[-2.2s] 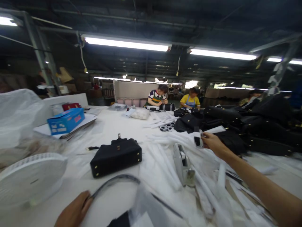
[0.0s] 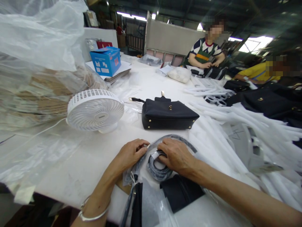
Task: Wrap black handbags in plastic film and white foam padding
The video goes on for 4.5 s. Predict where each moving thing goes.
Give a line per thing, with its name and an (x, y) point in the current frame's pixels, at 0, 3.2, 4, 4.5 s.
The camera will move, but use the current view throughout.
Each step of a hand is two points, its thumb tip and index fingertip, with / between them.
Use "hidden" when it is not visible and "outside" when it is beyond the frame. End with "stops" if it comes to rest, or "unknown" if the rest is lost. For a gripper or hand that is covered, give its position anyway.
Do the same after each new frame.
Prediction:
black handbag wrapped in film and foam: (177, 205) (173, 181) (177, 212) (181, 216)
coiled black strap in plastic: (159, 166) (150, 147) (156, 156) (155, 161)
small tan tape strip: hidden (283, 195) (193, 184) (166, 166)
left hand: (146, 148)/(150, 146) (146, 139)/(146, 143) (151, 150)/(150, 146) (150, 150)/(150, 146)
right hand: (159, 155)/(160, 152) (284, 186)/(277, 183) (184, 182)/(184, 177) (164, 166)/(163, 167)

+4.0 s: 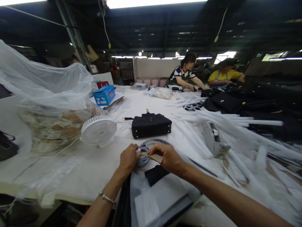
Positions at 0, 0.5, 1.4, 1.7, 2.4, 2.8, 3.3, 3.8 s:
black handbag wrapped in film and foam: (160, 195) (161, 195) (162, 189) (160, 187) (161, 185) stops
small tan tape strip: (154, 158) (146, 159) (142, 157) (141, 156) hidden hidden hidden hidden
left hand: (138, 152)/(138, 150) (138, 152)/(138, 150) (137, 150)/(136, 148) (132, 145)/(134, 158) (141, 147)/(141, 148) (144, 144)/(143, 146) (143, 145)/(139, 148) (140, 145)/(139, 146)
right hand: (148, 158)/(150, 156) (146, 160)/(145, 160) (139, 150)/(139, 152) (140, 148)/(137, 150) (142, 149)/(139, 152) (144, 150)/(143, 153) (144, 149)/(144, 151) (143, 145)/(143, 147)

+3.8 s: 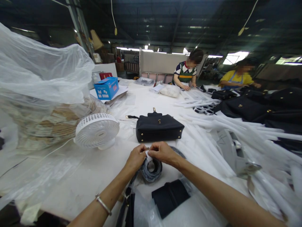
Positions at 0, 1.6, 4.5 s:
left hand: (147, 153)/(146, 154) (147, 159)/(146, 157) (149, 155)/(145, 157)
right hand: (150, 153)/(150, 155) (147, 156)/(147, 153) (262, 168)/(263, 175)

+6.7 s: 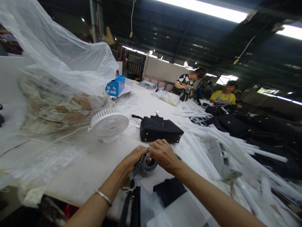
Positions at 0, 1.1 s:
black handbag wrapped in film and foam: (175, 207) (175, 217)
coiled black strap in plastic: (149, 162) (153, 156)
left hand: (150, 152)/(149, 153) (136, 185)/(139, 169)

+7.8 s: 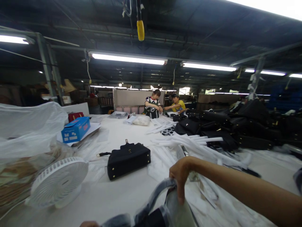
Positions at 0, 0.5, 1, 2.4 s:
black handbag wrapped in film and foam: (153, 218) outside outside (138, 225)
coiled black strap in plastic: hidden (113, 215) (114, 203) (117, 187)
right hand: (185, 206)/(177, 195) (168, 186)/(160, 182) (161, 179)/(163, 179) outside

